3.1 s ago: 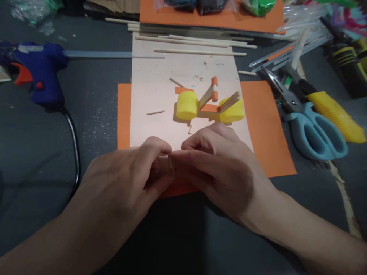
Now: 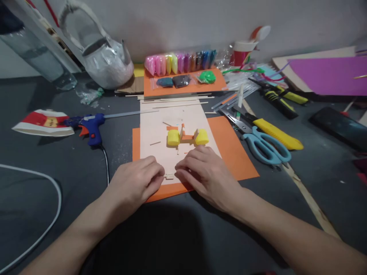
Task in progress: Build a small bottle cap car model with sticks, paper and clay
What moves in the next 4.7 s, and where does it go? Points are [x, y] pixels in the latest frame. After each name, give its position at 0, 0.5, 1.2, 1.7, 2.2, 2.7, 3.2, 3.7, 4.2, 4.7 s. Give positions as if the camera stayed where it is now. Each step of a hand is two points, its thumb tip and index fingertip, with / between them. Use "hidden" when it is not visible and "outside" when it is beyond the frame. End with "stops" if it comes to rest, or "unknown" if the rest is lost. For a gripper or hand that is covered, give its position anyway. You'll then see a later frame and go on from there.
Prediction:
small bundle of short wooden sticks: [169, 176] [175, 179] [174, 172] [174, 172] [174, 172] [177, 176] [175, 174] [172, 174] [170, 176] [173, 176]
left hand: [161, 173]/[159, 179] [161, 177]/[165, 180] [167, 171]/[163, 184] [167, 169]/[163, 178] [165, 172]/[165, 178] [168, 176]/[168, 180] [167, 169]/[164, 180] [167, 174]/[166, 176] [168, 173]/[164, 181] [166, 175]/[167, 177]
right hand: [178, 169]/[178, 173] [178, 180]/[185, 187] [190, 161]/[186, 175] [191, 167]/[192, 173] [192, 165]/[198, 175] [184, 173]/[185, 181] [181, 173]/[178, 167] [185, 174]/[179, 175] [178, 181]/[176, 182] [184, 168]/[181, 167]

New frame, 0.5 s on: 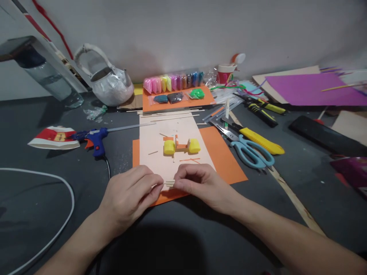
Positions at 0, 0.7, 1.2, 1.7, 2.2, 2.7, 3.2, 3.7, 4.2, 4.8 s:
left hand: [157, 182]/[161, 184] [163, 176]/[159, 189] [163, 175]/[159, 183] [160, 177]/[161, 183] [163, 181]/[164, 185] [163, 175]/[161, 185] [163, 180]/[163, 183] [165, 180]/[161, 187] [163, 181]/[163, 184] [162, 181]/[160, 187]
right hand: [170, 182]/[178, 190] [181, 166]/[179, 179] [183, 172]/[184, 177] [183, 170]/[190, 179] [177, 178]/[178, 185] [175, 178]/[173, 173] [179, 179]/[174, 181] [173, 187]/[173, 188] [178, 174]/[175, 173] [172, 181]/[173, 185]

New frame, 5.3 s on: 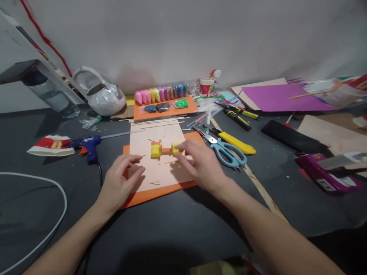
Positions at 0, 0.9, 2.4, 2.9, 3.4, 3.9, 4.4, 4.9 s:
yellow bottle cap vehicle model: [166, 150] [140, 161] [134, 176] [138, 178] [143, 176] stops
left hand: [143, 168]/[142, 162] [142, 174]/[147, 162] [149, 190]/[148, 172] [155, 187]/[153, 173] [156, 182]/[157, 173] stops
right hand: [175, 157]/[172, 153] [156, 175]/[162, 168] [158, 182]/[157, 180] [159, 181]/[160, 183] [161, 179]/[159, 180] [163, 182]/[160, 180] stops

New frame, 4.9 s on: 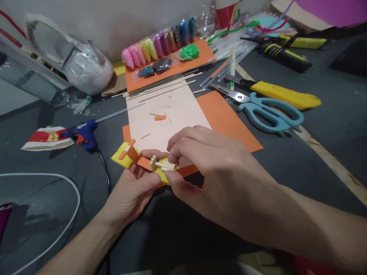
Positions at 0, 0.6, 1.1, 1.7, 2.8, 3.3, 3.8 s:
yellow bottle cap vehicle model: [144, 163] [143, 162] [133, 159] [142, 164] [140, 184] [100, 181] [58, 178]
left hand: [165, 171]/[162, 155] [162, 168]/[162, 152] [124, 141]/[151, 142] [142, 154]/[163, 159] [107, 190]/[147, 171] unknown
right hand: [176, 165]/[171, 164] [174, 161]/[173, 159] [183, 140]/[189, 144] [149, 199]/[151, 170] [164, 129]/[161, 138] unknown

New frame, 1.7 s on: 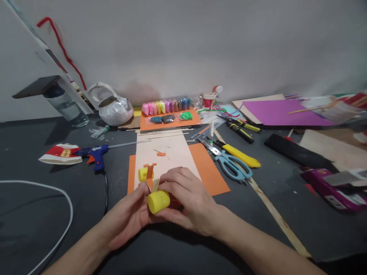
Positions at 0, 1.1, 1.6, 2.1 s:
yellow bottle cap vehicle model: [152, 188] [155, 200] [133, 194] [110, 187]
left hand: [152, 181]/[165, 187] [143, 198]/[156, 193] unknown
right hand: [156, 213]/[159, 193] [176, 170]/[169, 173] unknown

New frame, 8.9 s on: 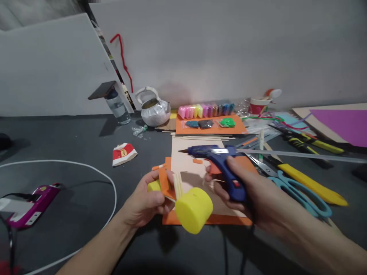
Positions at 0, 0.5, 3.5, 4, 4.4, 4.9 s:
small bundle of short wooden sticks: hidden hidden [225, 208] [218, 210] stops
yellow bottle cap vehicle model: [175, 199] [169, 206] hidden [208, 211] stops
blue hot glue gun: [219, 162] [138, 150] [208, 172] stops
left hand: [165, 197]/[174, 186] [157, 207]/[169, 191] unknown
right hand: [220, 156]/[214, 177] [133, 142]/[136, 150] [232, 207]/[234, 222] [229, 208]/[233, 224] [227, 208]/[233, 225] [226, 208]/[235, 227]

